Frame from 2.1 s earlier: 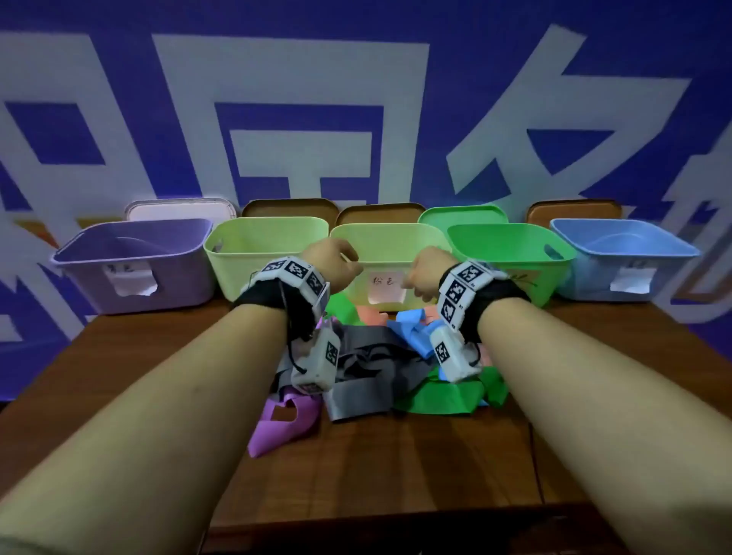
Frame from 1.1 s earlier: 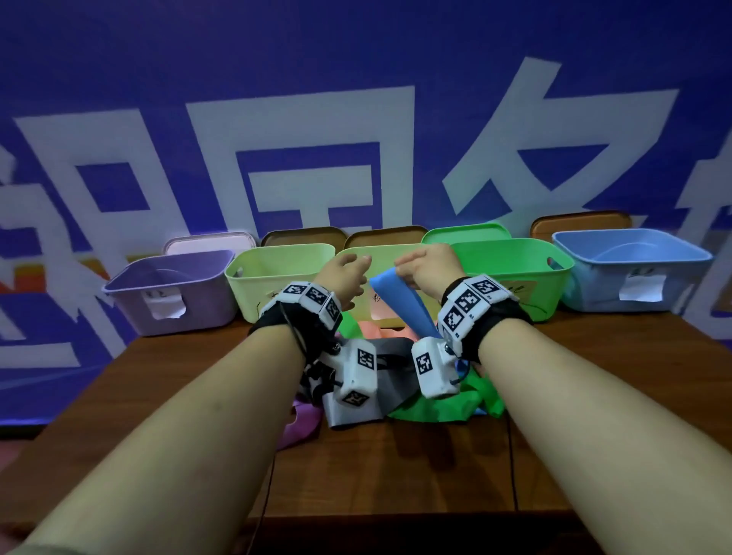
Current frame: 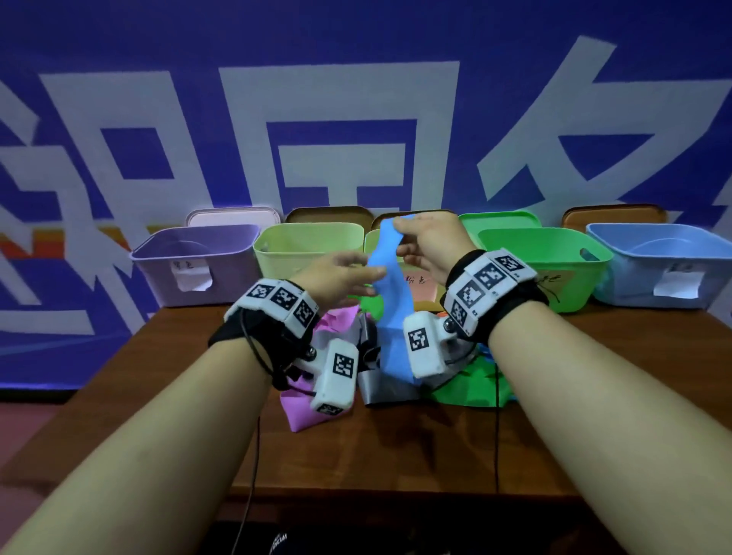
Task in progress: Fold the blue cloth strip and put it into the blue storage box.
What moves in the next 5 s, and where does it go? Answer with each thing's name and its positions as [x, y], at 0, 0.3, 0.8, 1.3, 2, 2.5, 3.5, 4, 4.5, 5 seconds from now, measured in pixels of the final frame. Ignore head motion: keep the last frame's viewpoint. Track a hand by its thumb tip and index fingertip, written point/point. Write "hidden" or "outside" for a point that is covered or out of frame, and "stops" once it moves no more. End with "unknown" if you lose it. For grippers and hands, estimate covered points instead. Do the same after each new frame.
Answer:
blue cloth strip: [392, 300] [380, 289] [387, 285] [375, 227] [387, 229] [402, 208] [408, 272] [410, 260] [414, 275] [410, 284]
left hand: [385, 268]/[383, 268] [373, 274]/[369, 277] [377, 278]/[381, 255] [362, 211]/[363, 206] [378, 199]/[376, 197] [388, 166]/[391, 152] [383, 165]/[373, 180] [403, 275]/[407, 278] [402, 173]/[407, 169] [398, 166]/[403, 173]
right hand: [393, 222]/[401, 229] [400, 231]/[396, 252] [395, 273]/[395, 267] [389, 202]/[386, 202] [400, 206]/[401, 206] [410, 163]/[404, 161] [422, 183]/[425, 190] [453, 156]/[448, 164] [426, 167]/[421, 171] [417, 167]/[414, 178]

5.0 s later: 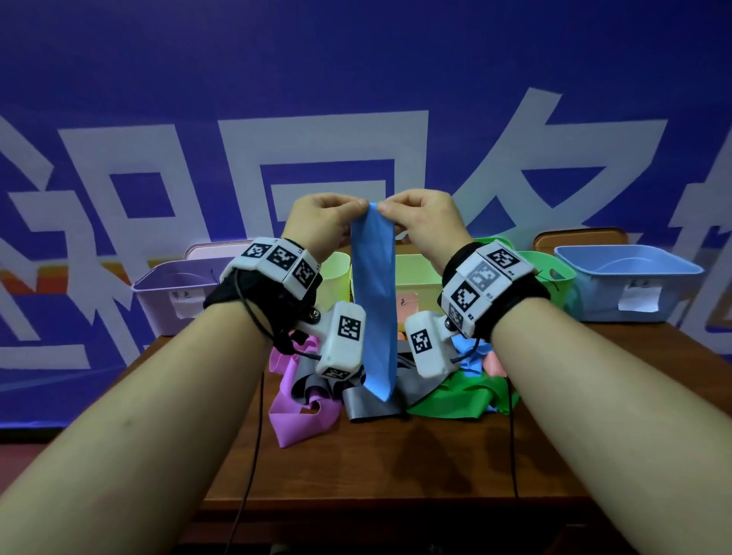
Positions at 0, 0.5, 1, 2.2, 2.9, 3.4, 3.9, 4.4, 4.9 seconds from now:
blue cloth strip: [375, 300] [376, 320] [374, 311] [388, 317] [379, 320] [384, 325] [380, 346] [385, 343] [380, 334]
left hand: [364, 203]/[368, 208] [368, 217]/[368, 228] [369, 231]/[372, 235] [370, 233]/[375, 228] [373, 237]/[375, 237] [372, 241]/[374, 242] [378, 268]/[380, 270] [375, 279]/[377, 282] [371, 269]/[375, 267]
right hand: [380, 203]/[378, 212] [379, 213]/[377, 234] [378, 232]/[377, 232] [384, 235]/[379, 231] [380, 233]/[379, 238] [384, 252]/[381, 244] [380, 275]/[377, 269] [388, 276]/[388, 272] [384, 270]/[381, 260]

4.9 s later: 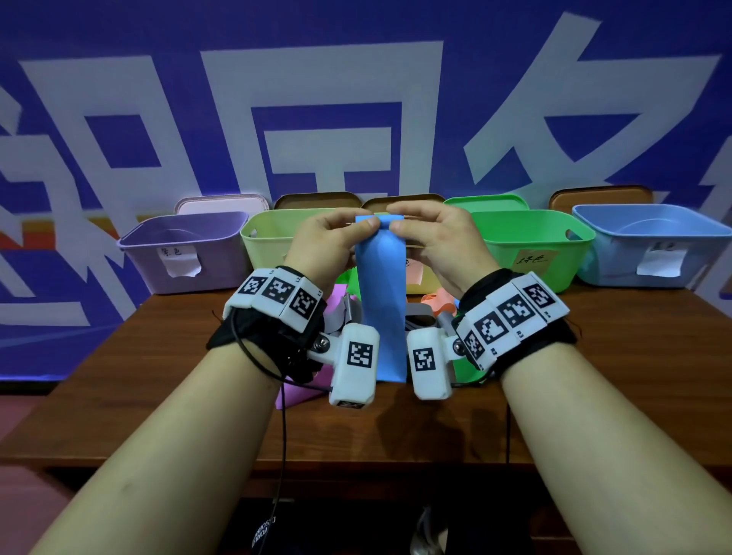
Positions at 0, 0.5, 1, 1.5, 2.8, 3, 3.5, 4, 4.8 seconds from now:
blue cloth strip: [383, 295] [380, 288] [376, 275] [375, 271] [377, 269] [381, 265] [383, 247] [382, 231] [427, 178]
left hand: [374, 222]/[379, 219] [374, 219]/[377, 215] [374, 219]/[375, 214] [374, 217]/[377, 219] [373, 230]/[377, 237] [371, 246]/[374, 225] [377, 240]/[377, 226] [373, 234]/[373, 222] [419, 191]/[416, 181]
right hand: [389, 224]/[386, 212] [384, 210]/[380, 202] [385, 207]/[379, 203] [387, 204]/[380, 204] [387, 231]/[383, 216] [386, 224]/[382, 232] [389, 230]/[384, 234] [390, 230]/[386, 224] [434, 182]/[442, 159]

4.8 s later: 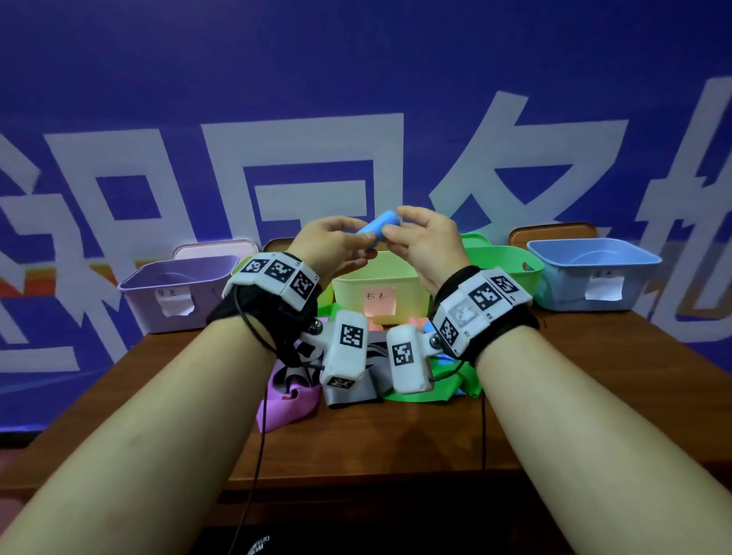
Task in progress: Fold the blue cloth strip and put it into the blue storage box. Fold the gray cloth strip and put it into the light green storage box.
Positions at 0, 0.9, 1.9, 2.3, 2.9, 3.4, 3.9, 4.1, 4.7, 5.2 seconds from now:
blue cloth strip: [379, 225] [396, 194] [547, 236] [545, 244] [544, 261] [536, 271] [531, 277] [531, 275] hidden hidden
left hand: [371, 236]/[371, 228] [392, 197]/[393, 200] [521, 212]/[524, 210] [525, 227]/[528, 224] [527, 230]/[530, 228] [526, 235]/[528, 235] [523, 236]/[526, 235] [523, 234]/[526, 233] [509, 208]/[512, 208] [424, 193]/[428, 190]
right hand: [384, 229]/[392, 211] [396, 194]/[400, 187] [551, 239]/[547, 232] [549, 246]/[546, 240] [549, 262]/[542, 257] [543, 270]/[533, 275] [538, 276]/[534, 283] [539, 274]/[529, 281] [534, 220]/[528, 223] [448, 190]/[445, 187]

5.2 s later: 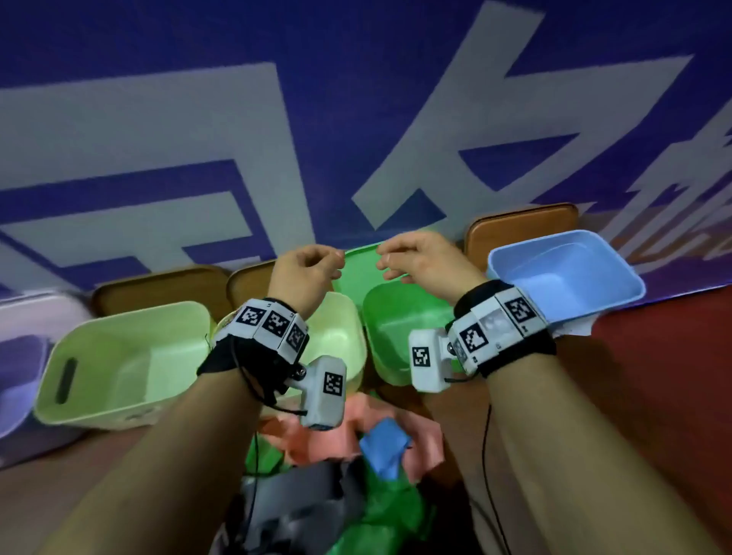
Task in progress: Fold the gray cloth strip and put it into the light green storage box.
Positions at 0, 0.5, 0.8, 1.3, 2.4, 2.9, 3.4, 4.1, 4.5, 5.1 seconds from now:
gray cloth strip: hidden hidden [279, 550] [279, 550] outside outside outside outside outside outside
left hand: [340, 254]/[345, 258] [221, 368]/[221, 377] [226, 398]/[224, 407] [221, 442]/[221, 456] outside outside outside outside outside outside
right hand: [382, 261]/[376, 256] [248, 384]/[243, 376] [236, 417]/[230, 415] [256, 453]/[247, 462] outside outside outside outside outside outside

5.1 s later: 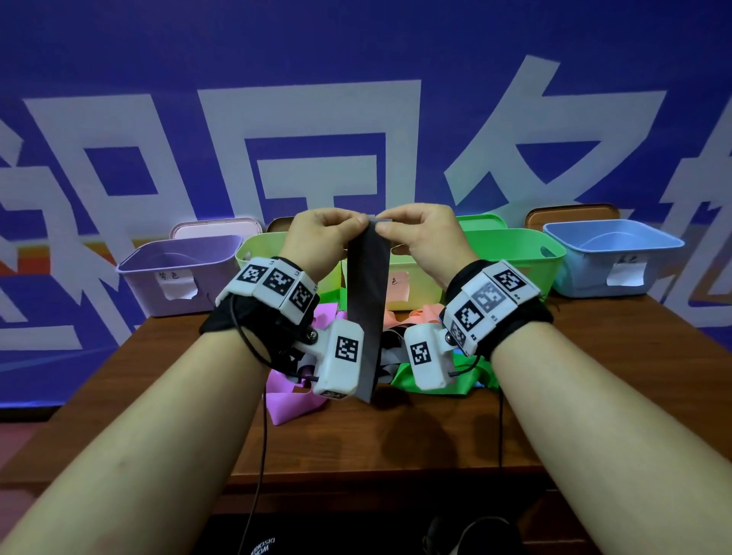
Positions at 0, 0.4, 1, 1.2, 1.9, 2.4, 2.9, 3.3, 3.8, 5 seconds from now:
gray cloth strip: [367, 307] [377, 315] [388, 352] [391, 353] [396, 353] [397, 350] [395, 343] [402, 347] [404, 339] [385, 322]
left hand: [364, 219]/[372, 224] [370, 229]/[375, 231] [386, 275]/[396, 293] [386, 278]/[394, 292] [388, 277]/[397, 280] [391, 272]/[393, 270] [389, 273]/[399, 266] [391, 275]/[399, 263] [393, 273]/[401, 268] [384, 275]/[384, 265]
right hand: [376, 226]/[372, 218] [377, 230]/[373, 231] [397, 282]/[395, 291] [398, 281]/[398, 292] [403, 280]/[397, 272] [400, 272]/[399, 266] [405, 270]/[402, 267] [402, 266]/[402, 263] [403, 277]/[403, 263] [398, 264]/[394, 255]

